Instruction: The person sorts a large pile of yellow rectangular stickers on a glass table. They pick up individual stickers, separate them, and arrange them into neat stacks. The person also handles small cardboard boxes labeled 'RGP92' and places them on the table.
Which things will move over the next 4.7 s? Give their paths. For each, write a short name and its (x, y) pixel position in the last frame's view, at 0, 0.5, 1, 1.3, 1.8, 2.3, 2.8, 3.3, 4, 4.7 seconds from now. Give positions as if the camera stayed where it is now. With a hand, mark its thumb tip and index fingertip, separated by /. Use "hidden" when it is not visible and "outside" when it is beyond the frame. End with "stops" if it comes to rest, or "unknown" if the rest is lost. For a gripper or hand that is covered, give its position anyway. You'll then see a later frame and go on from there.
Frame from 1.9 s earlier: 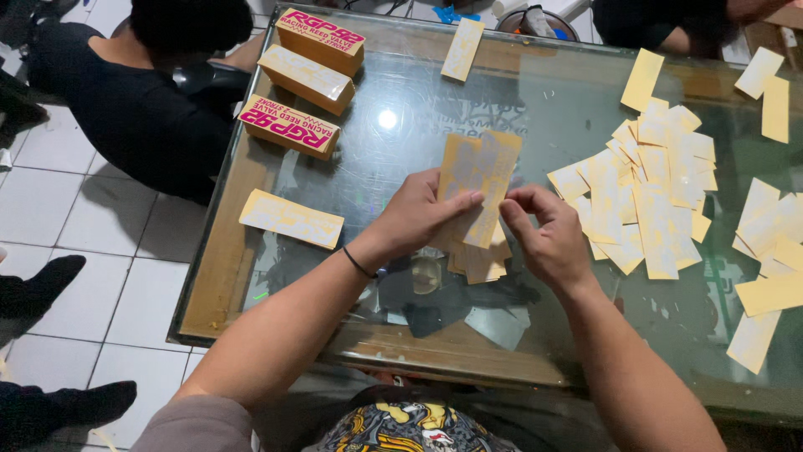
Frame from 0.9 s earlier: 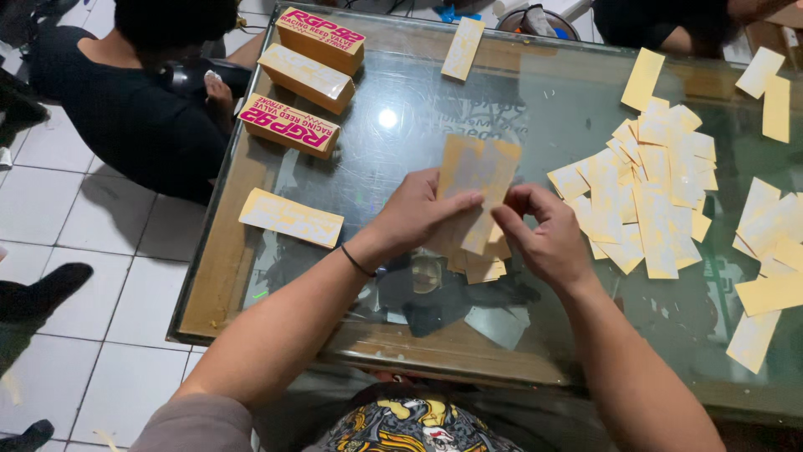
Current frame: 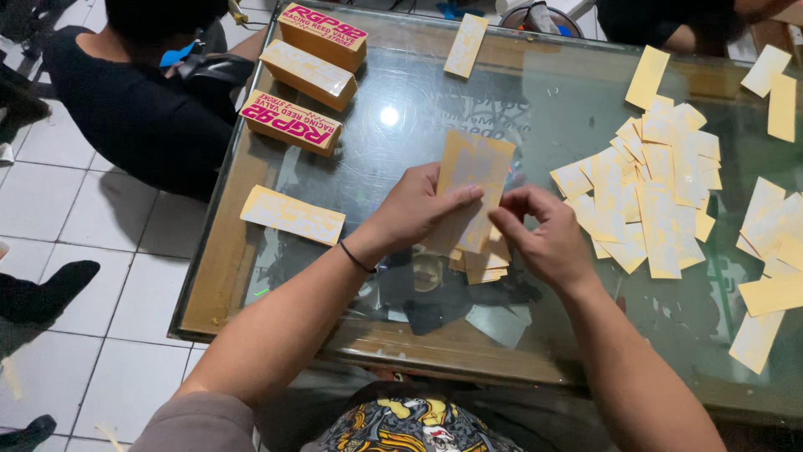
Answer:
small bunch of yellow stickers: (472, 186) (455, 177) (471, 183) (460, 183) (465, 174) (507, 171) (473, 163) (493, 167) (469, 149) (479, 153)
left hand: (481, 190)/(474, 191) (467, 177)/(470, 168) (475, 184)/(469, 184) (467, 195)/(483, 179) (468, 191)/(476, 181) (463, 163)/(461, 147) (491, 182)/(465, 233) (480, 190)/(482, 202) (470, 172)/(466, 184) (470, 169)/(478, 190)
right hand: (487, 208)/(497, 218) (507, 194)/(512, 218) (518, 190)/(512, 206) (530, 181)/(524, 200) (492, 205)/(515, 204) (561, 174)/(558, 174) (493, 198)/(500, 209) (515, 186)/(508, 206) (482, 222)/(519, 244) (549, 176)/(535, 189)

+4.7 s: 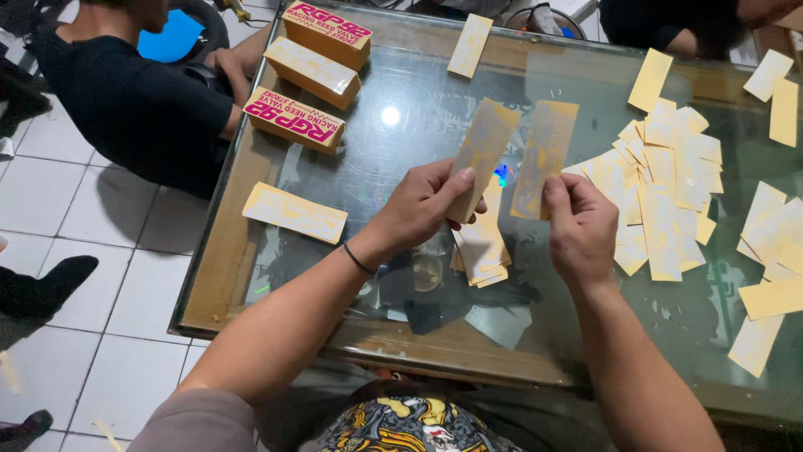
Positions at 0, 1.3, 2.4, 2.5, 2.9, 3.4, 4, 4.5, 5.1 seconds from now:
stack of yellow stickers: (481, 239) (481, 239) (476, 220) (465, 217) (462, 211) stops
thick bundle of yellow stickers: hidden hidden hidden hidden hidden hidden (686, 165) (759, 128) (658, 179)
left hand: (473, 170)/(480, 191) (481, 182)/(453, 179) (495, 277)/(503, 242) (480, 265)/(488, 231) (483, 261)/(491, 217) (484, 263)/(492, 219) (485, 261)/(492, 217) (487, 261)/(495, 218) (537, 225)/(525, 189)
right hand: (551, 177)/(537, 190) (576, 176)/(629, 165) (624, 176)/(693, 161) (631, 177)/(695, 165) (645, 162)/(687, 137) (655, 163)/(687, 135) (663, 155)/(685, 131) (776, 126)/(791, 143) (667, 185)/(658, 205)

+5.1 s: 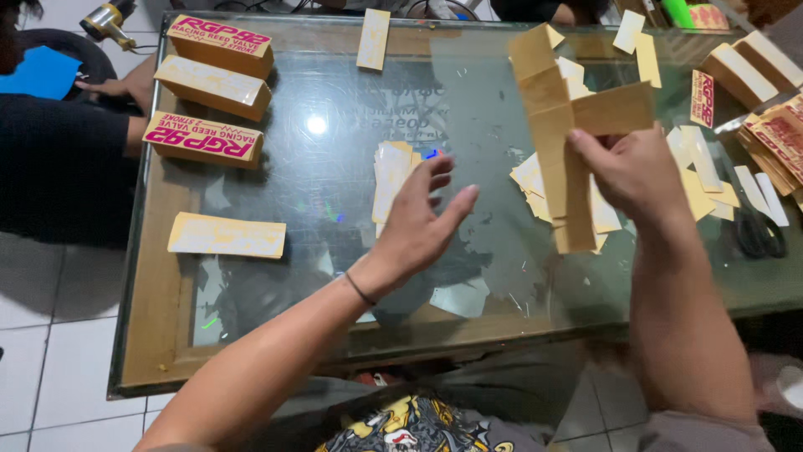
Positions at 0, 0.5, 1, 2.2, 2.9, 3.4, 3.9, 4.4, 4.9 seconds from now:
thick bundle of yellow stickers: (565, 132) (511, 200) (503, 207) (568, 221) (525, 219) (515, 211) (516, 212) (518, 214) (478, 178)
handful of yellow stickers: hidden hidden hidden hidden hidden (572, 138) (569, 130) (564, 110) (640, 108)
left hand: (472, 193)/(454, 163) (514, 174)/(523, 178) (501, 174)/(513, 194) (554, 257)/(564, 199) (527, 229)/(534, 222) (528, 214)/(528, 207) (527, 216)/(526, 210) (525, 218)/(526, 210) (501, 187)/(504, 190)
right hand: (572, 135)/(570, 155) (541, 188)/(548, 240) (594, 182)/(609, 250) (608, 218)/(613, 162) (621, 166)/(622, 133) (544, 146)/(590, 128) (543, 127)/(599, 106) (571, 119)/(580, 104) (660, 83)/(672, 93)

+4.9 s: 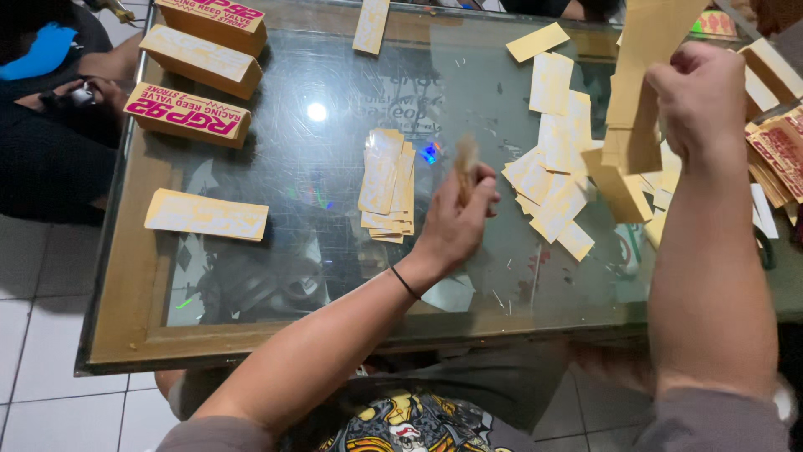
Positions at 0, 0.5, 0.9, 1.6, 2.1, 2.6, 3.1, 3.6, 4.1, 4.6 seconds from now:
thick bundle of yellow stickers: (467, 169) (491, 152) (499, 173) (542, 190) (520, 194) (498, 172) (486, 166) (484, 163) (502, 185) (511, 181)
handful of yellow stickers: hidden hidden hidden hidden hidden (549, 238) (528, 281) (559, 257) (538, 229) (533, 183)
left hand: (490, 180)/(493, 183) (510, 133)/(524, 152) (533, 148)/(532, 169) (550, 225)/(560, 201) (547, 215)/(555, 187) (522, 185)/(521, 179) (517, 177)/(517, 167) (515, 172)/(516, 166) (544, 176)/(538, 186) (565, 209)/(533, 174)
right hand: (659, 82)/(671, 93) (506, 194)/(507, 147) (496, 249)/(514, 191) (586, 153)/(586, 121) (549, 223)/(522, 187) (553, 278)/(547, 229) (518, 367)/(528, 274) (597, 283)/(572, 256) (536, 222)/(538, 197) (526, 218)/(528, 213)

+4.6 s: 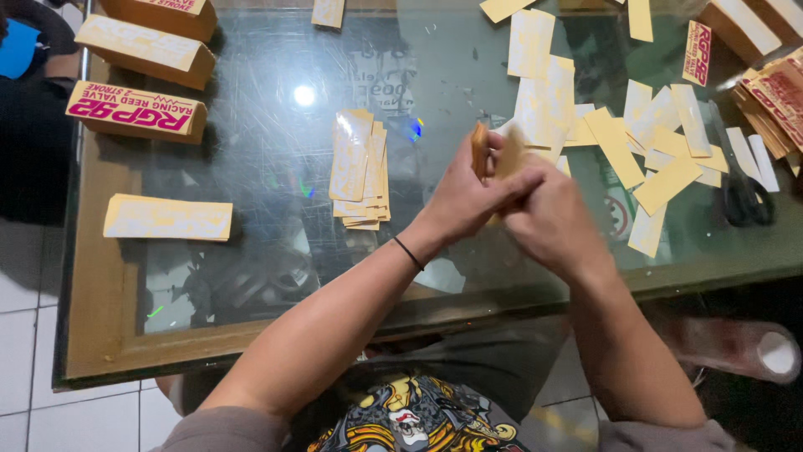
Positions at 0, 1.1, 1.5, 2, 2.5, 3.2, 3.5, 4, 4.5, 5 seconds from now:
thick bundle of yellow stickers: (484, 157) (472, 172) (438, 132) (435, 130) (441, 131) (450, 124) (443, 125) (426, 122) (450, 127) (441, 125)
handful of yellow stickers: hidden (545, 110) (544, 95) (554, 105) (612, 68) (499, 113) (490, 110) (467, 94) (508, 122) (503, 129)
left hand: (542, 183)/(509, 148) (497, 125)/(500, 142) (468, 128)/(465, 119) (465, 127)/(463, 120) (468, 126)/(468, 118) (489, 128)/(479, 101) (475, 124)/(477, 117) (459, 115)/(455, 108) (491, 131)/(489, 112) (474, 115)/(477, 119)
right hand: (502, 196)/(504, 189) (512, 227)/(508, 183) (501, 97)/(566, 70) (538, 107)/(565, 98) (618, 31)/(609, 48) (507, 109)/(495, 108) (554, 91)/(546, 95) (507, 160)/(507, 127) (535, 120)/(537, 118) (526, 123)/(538, 125)

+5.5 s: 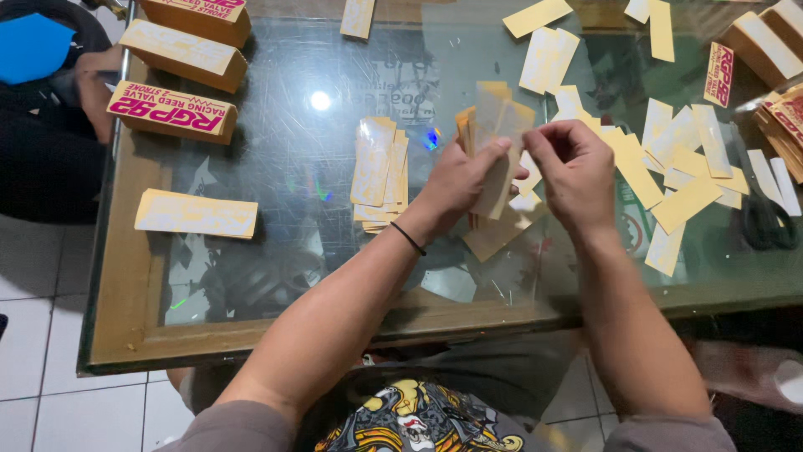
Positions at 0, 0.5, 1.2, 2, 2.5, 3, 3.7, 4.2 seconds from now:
thick bundle of yellow stickers: (489, 144) (441, 129) (454, 136) (418, 116) (418, 116) (462, 139) (497, 191) (524, 190)
yellow sticker with white face: (501, 231) (485, 272) hidden hidden hidden hidden hidden hidden
pair of yellow stickers: (548, 60) (548, 60) (548, 60) (486, 190) (503, 295) (630, 194) hidden hidden
left hand: (510, 143)/(510, 145) (466, 122)/(464, 106) (483, 129)/(476, 126) (445, 106)/(440, 85) (444, 109)/(442, 88) (490, 133)/(490, 115) (518, 141)/(528, 139) (547, 204)/(543, 166)
right hand: (528, 133)/(534, 137) (466, 336)/(471, 297) (544, 91)/(556, 85) (488, 225)/(469, 192) (494, 335)/(498, 319) (667, 181)/(677, 182) (518, 219)/(518, 192) (548, 247)/(601, 174)

